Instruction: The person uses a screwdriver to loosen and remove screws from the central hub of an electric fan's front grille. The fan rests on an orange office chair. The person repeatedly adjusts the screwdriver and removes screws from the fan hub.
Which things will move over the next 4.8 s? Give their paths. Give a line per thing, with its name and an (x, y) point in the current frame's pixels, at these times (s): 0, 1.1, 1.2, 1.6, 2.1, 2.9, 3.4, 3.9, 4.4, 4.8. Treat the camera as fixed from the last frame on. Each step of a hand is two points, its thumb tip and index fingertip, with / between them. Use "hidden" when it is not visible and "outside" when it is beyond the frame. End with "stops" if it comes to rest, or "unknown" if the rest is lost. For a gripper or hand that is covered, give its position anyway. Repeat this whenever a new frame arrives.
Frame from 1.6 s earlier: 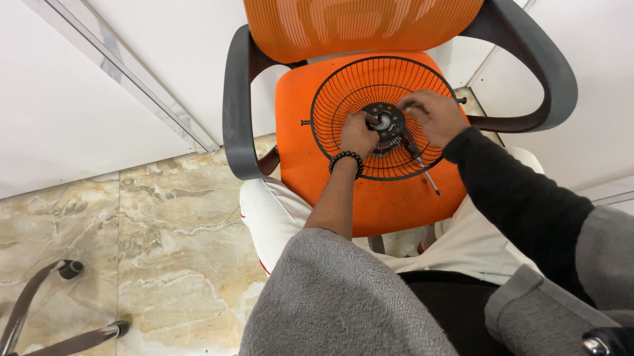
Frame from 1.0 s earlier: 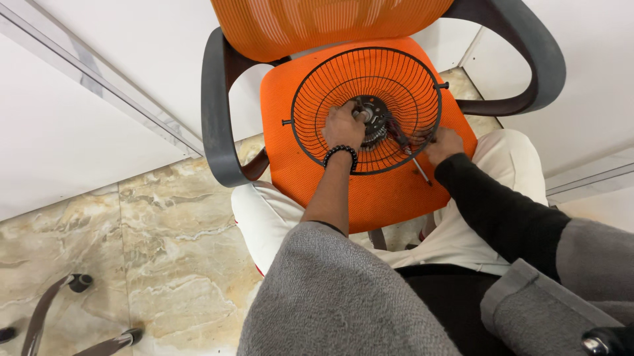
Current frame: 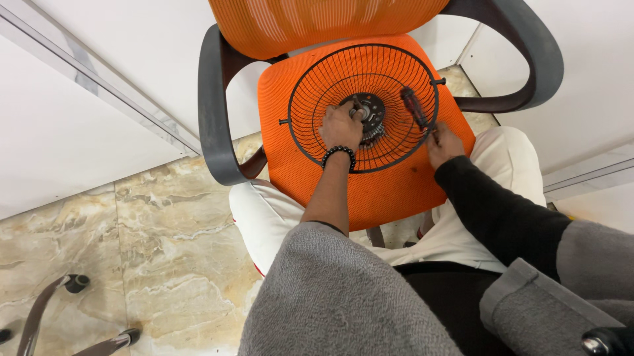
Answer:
black wire fan grille with motor hub: (363, 111) (367, 112) (369, 113) (373, 114) stops
red and black screwdriver: (423, 125) (413, 138) (417, 132) (501, 38) (391, 48) (381, 63) (381, 59) (377, 58) (372, 59) (368, 58)
left hand: (361, 114)/(353, 106) (369, 132)/(340, 96) (369, 133)/(340, 93) (371, 135)/(348, 91) (369, 138)/(348, 95) (372, 141)/(345, 94) (372, 142)/(348, 96) (373, 144)/(351, 97) stops
right hand: (428, 135)/(432, 128) (415, 139)/(420, 137) (421, 134)/(423, 132) (489, 59)/(487, 49) (378, 61)/(381, 54) (366, 80)/(369, 71) (370, 64)/(378, 63) (368, 65)/(370, 67) (362, 73)/(363, 66) (358, 73)/(361, 67)

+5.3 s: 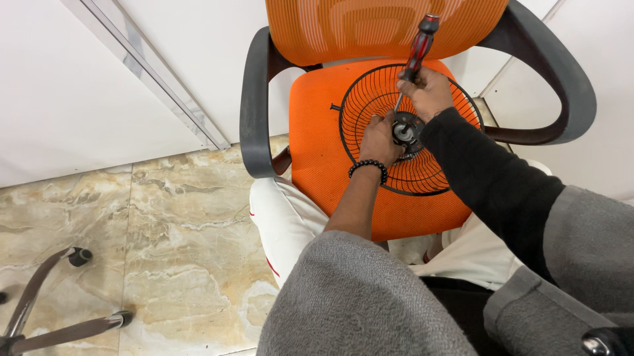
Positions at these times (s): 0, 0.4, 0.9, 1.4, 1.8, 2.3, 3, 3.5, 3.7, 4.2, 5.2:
red and black screwdriver: (411, 70) (408, 69) (405, 68) (404, 67) (408, 67) (417, 67) (411, 67) (385, 91) (382, 97) (421, 65) (417, 72)
left hand: (401, 154)/(391, 112) (401, 154)/(389, 112) (401, 153)/(389, 108) (401, 153)/(387, 107) (400, 153)/(389, 108) (401, 154)/(392, 107) (401, 154)/(387, 114) (398, 150)/(402, 121) (402, 150)/(399, 127) (396, 146)/(379, 97) (397, 149)/(363, 115)
right hand: (399, 82)/(400, 78) (406, 79)/(403, 70) (397, 75)/(396, 80) (395, 76)/(399, 81) (405, 72)/(401, 70) (404, 69)/(403, 75) (415, 71)/(403, 71) (397, 79)/(389, 86) (374, 102)/(378, 102) (412, 76)/(411, 72) (408, 77)/(406, 70)

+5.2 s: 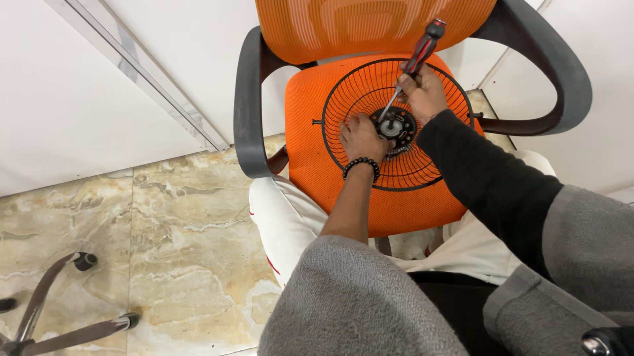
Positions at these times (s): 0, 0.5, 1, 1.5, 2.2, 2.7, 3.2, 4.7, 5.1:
red and black screwdriver: (411, 69) (406, 63) (406, 62) (409, 63) (403, 60) (396, 60) (395, 60) (393, 64) (390, 66)
left hand: (394, 148)/(359, 114) (349, 119)/(320, 95) (348, 132)/(330, 115) (349, 131)/(328, 116) (351, 133)/(329, 116) (351, 133)/(329, 117) (353, 134)/(324, 117) (390, 143)/(377, 125) (390, 144)/(376, 124)
right hand: (402, 75)/(401, 68) (399, 69)/(398, 57) (402, 65)/(405, 56) (402, 67)/(403, 54) (395, 61)/(396, 60) (394, 66)/(391, 53) (394, 66)/(387, 53) (387, 74)/(388, 59) (385, 77)/(381, 58)

